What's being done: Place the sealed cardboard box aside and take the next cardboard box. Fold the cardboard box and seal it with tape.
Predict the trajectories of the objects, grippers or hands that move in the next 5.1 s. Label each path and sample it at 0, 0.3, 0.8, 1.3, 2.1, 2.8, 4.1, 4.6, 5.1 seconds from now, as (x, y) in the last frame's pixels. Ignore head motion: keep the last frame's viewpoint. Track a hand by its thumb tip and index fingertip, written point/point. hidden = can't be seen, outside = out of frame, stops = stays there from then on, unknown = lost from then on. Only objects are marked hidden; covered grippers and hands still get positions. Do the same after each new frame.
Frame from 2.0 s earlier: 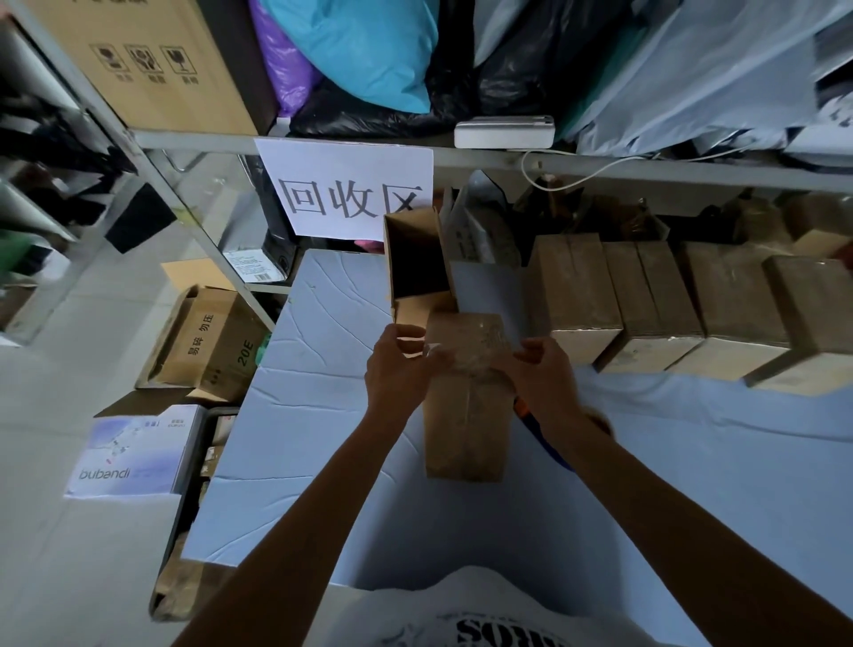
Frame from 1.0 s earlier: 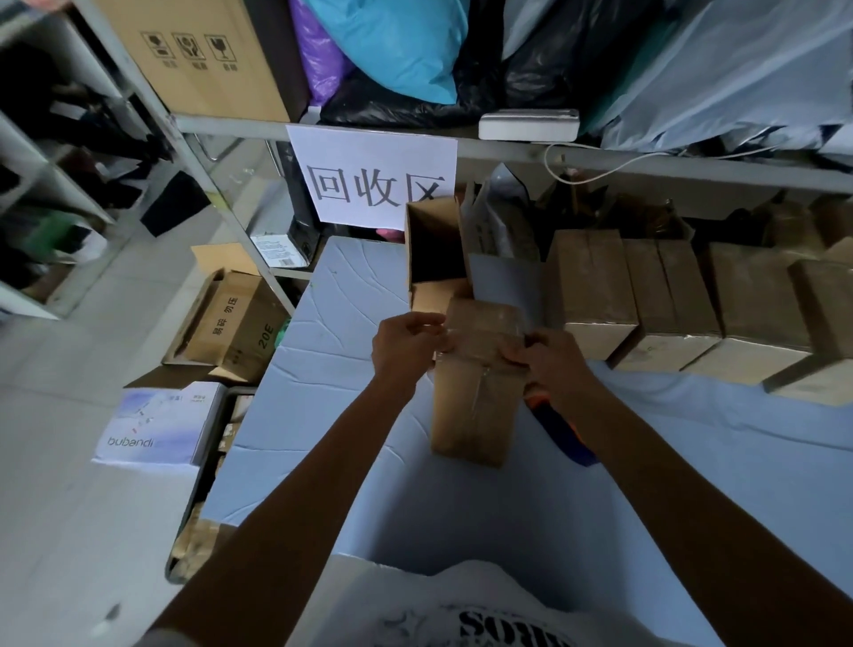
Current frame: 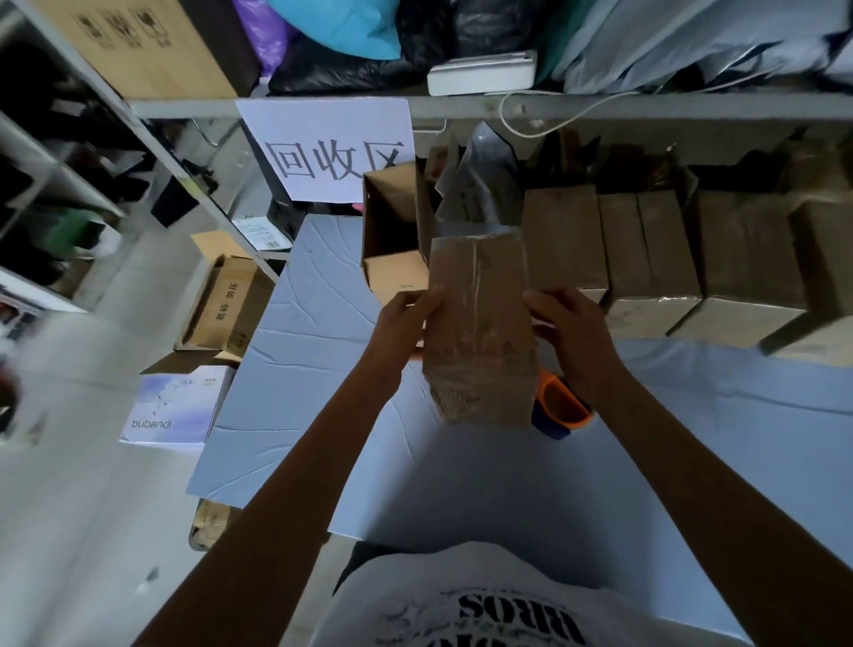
taped brown cardboard box: (481, 327) (491, 266) (495, 248) stops
brown cardboard box with flaps: (397, 232) (397, 232) (397, 232) (380, 237) (406, 405) (423, 400) (423, 409) (437, 403) (441, 404)
orange and blue tape dispenser: (560, 404) (560, 404) (560, 404) (560, 404) (560, 404) (560, 404) (560, 404) (560, 404) (551, 385)
left hand: (436, 284)/(436, 291) (467, 249)/(452, 232) (479, 251)/(486, 245) (386, 258)/(382, 270) (348, 404)/(322, 360) (364, 404)/(361, 351) (381, 386)/(362, 369) (392, 377)/(366, 378) (392, 381)/(368, 379)
right hand: (526, 293)/(521, 294) (512, 243)/(515, 228) (494, 269)/(523, 235) (477, 257)/(502, 241) (465, 389)/(491, 369) (480, 421)/(501, 377) (476, 416)/(473, 381) (504, 384)/(517, 388) (509, 410)/(528, 391)

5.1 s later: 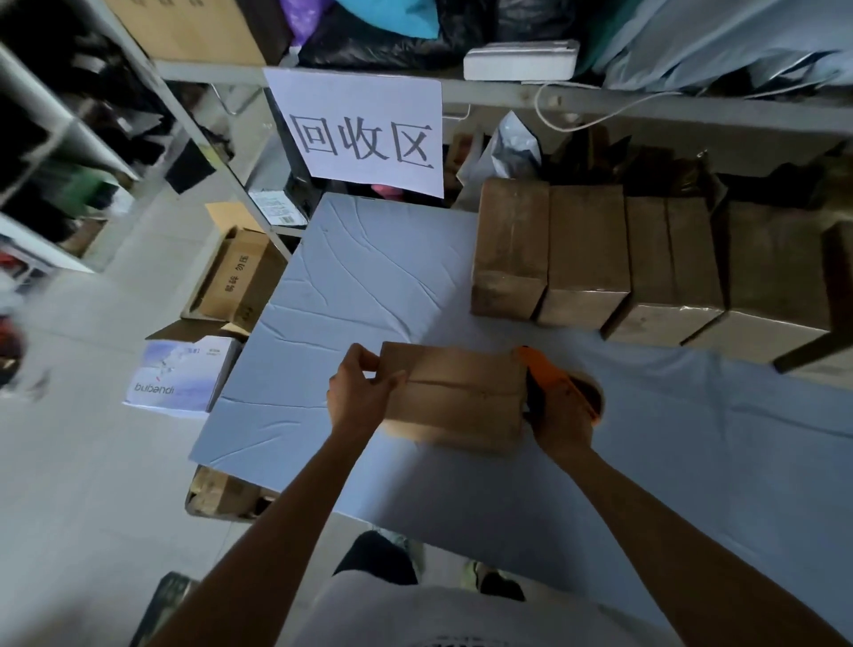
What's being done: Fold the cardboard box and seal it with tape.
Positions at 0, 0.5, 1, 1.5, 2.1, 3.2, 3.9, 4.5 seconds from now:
brown cardboard box with flaps: (450, 396) (455, 395) (495, 400) (486, 407) (486, 407) (486, 407) (488, 407) (462, 390)
orange and blue tape dispenser: (560, 386) (593, 338) (523, 355) (524, 355) (496, 357) (517, 380) (506, 377) (471, 366)
left hand: (402, 369)/(379, 365) (412, 364)/(386, 358) (462, 360)/(436, 352) (474, 324)/(477, 343) (448, 338)/(442, 358) (406, 356)/(401, 357) (461, 354)/(448, 339) (426, 341)/(423, 327)
right hand: (515, 408)/(535, 390) (582, 374)/(603, 351) (512, 392)/(539, 370) (520, 395)/(537, 362) (480, 385)/(499, 335) (502, 411)/(523, 352) (490, 403)/(514, 350) (460, 388)/(479, 341)

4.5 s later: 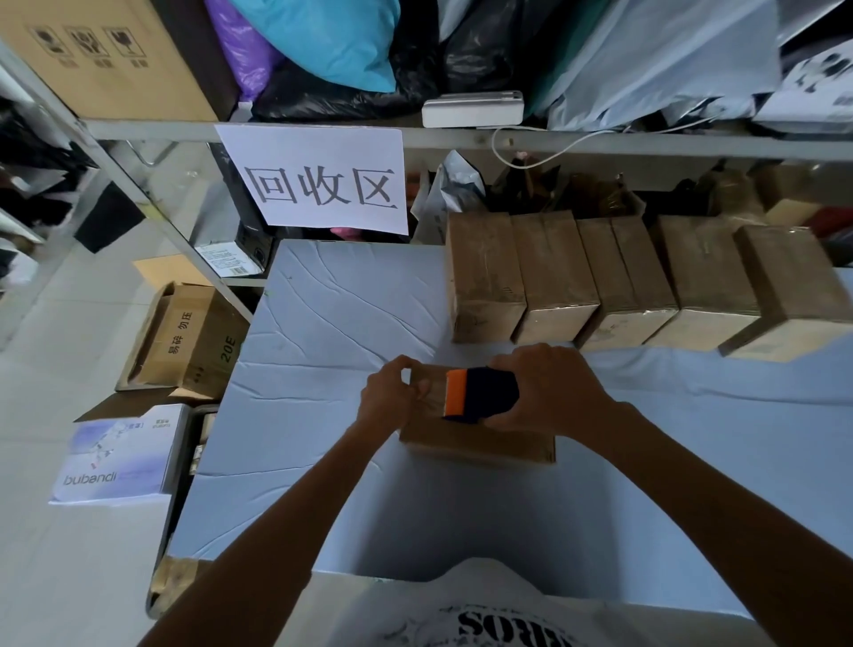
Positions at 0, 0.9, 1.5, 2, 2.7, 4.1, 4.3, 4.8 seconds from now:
brown cardboard box with flaps: (477, 420) (473, 415) (427, 406) (428, 405) (430, 409) (425, 412) stops
orange and blue tape dispenser: (482, 395) (556, 400) (499, 389) (533, 387) (526, 416) (575, 406) stops
left hand: (427, 376)/(419, 363) (423, 375)/(417, 361) (376, 371)/(357, 350) (443, 398)/(443, 387) (448, 404)/(446, 392) (383, 392)/(352, 385) (375, 386)/(353, 383) (371, 394)/(356, 395)
right hand: (478, 418)/(484, 369) (561, 440)/(554, 382) (501, 423)/(498, 363) (534, 422)/(530, 367) (518, 427)/(528, 408) (473, 392)/(505, 404) stops

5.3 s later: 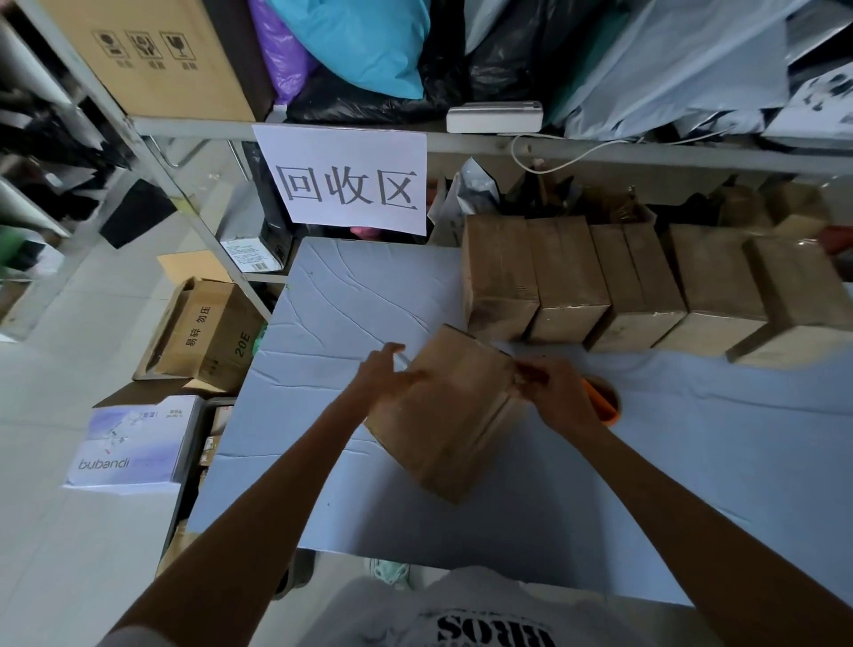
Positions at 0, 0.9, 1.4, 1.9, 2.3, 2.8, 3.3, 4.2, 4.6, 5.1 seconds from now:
brown cardboard box with flaps: (446, 411) (472, 422) (452, 426) (420, 437) stops
orange and blue tape dispenser: (596, 400) (580, 389) (575, 392) (551, 371) (542, 366) (527, 383) (532, 369) (542, 350) (555, 350) (598, 372)
left hand: (428, 368)/(406, 350) (505, 394)/(454, 340) (512, 418)/(464, 353) (511, 400)/(474, 319) (502, 379)/(508, 358) (467, 371)/(480, 365) (468, 375)/(477, 365) (463, 356)/(468, 360) (461, 350)/(459, 350) (466, 358)/(460, 353)
right hand: (510, 386)/(499, 370) (541, 402)/(548, 387) (553, 409)/(585, 392) (547, 401)/(556, 375) (538, 398)/(546, 368) (520, 418)/(530, 368) (527, 402)/(533, 361) (532, 383)/(529, 347) (549, 386)/(556, 353) (589, 401)/(601, 374)

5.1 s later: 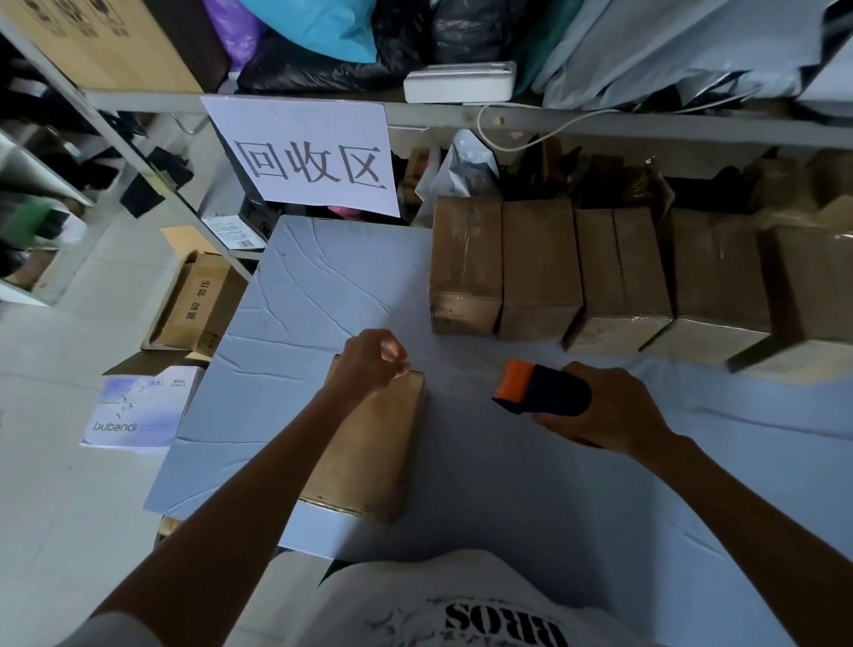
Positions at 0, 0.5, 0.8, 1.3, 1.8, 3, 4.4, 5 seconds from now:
brown cardboard box with flaps: (364, 440) (364, 440) (364, 440) (362, 437) (397, 438) (380, 441) (367, 434) (368, 432)
orange and blue tape dispenser: (544, 390) (536, 385) (535, 385) (532, 390) (514, 371) (461, 372) (495, 370) (514, 402)
left hand: (410, 361)/(404, 355) (409, 362)/(404, 354) (414, 361)/(404, 344) (422, 399)/(355, 346) (415, 390)/(380, 339) (443, 405)/(366, 338) (430, 399)/(354, 346) (433, 397)/(354, 346)
right hand: (535, 420)/(556, 387) (530, 417)/(553, 385) (530, 417)/(553, 388) (525, 419)/(551, 390) (505, 398)/(526, 356) (462, 396)/(484, 356) (455, 372)/(454, 355) (527, 420)/(531, 402)

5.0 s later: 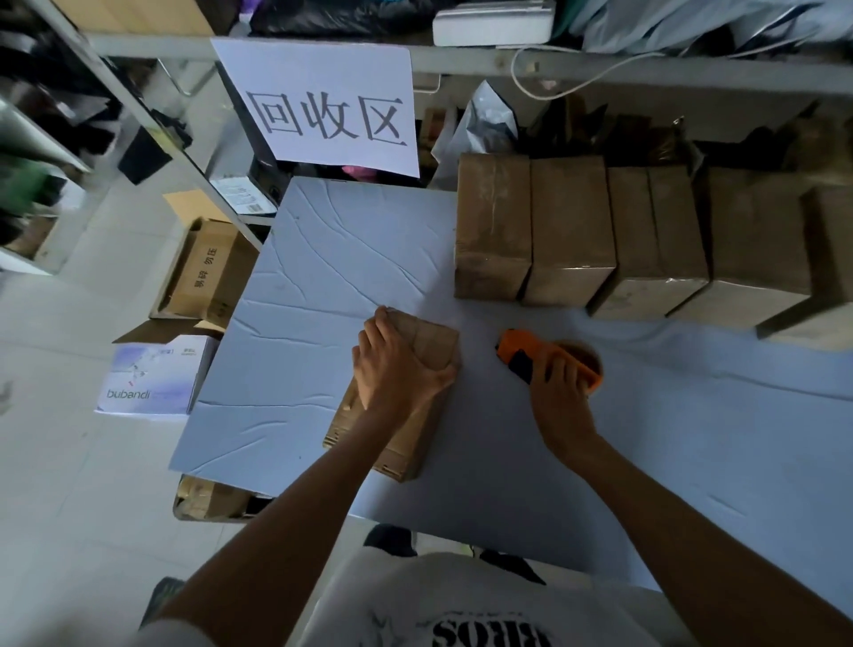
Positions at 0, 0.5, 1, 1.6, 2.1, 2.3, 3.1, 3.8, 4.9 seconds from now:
brown cardboard box with flaps: (395, 394) (400, 372) (415, 353) (414, 351) (414, 358) (422, 355) (411, 357) (416, 361) (419, 361)
orange and blue tape dispenser: (549, 362) (513, 370) stops
left hand: (462, 358)/(380, 307) (453, 326)/(365, 282) (396, 317)/(369, 289) (394, 306)/(372, 279) (397, 326)/(384, 291) (392, 316)/(383, 285) (384, 293)/(380, 286) (388, 296)/(385, 303) (406, 293)/(391, 296)
right hand: (555, 383)/(558, 366) (460, 298)/(460, 301) (474, 297)/(467, 297) (463, 303)/(463, 284) (454, 320)/(459, 302) (456, 319)/(461, 287) (447, 307)/(452, 281) (453, 304)/(458, 310) (443, 301)/(467, 299)

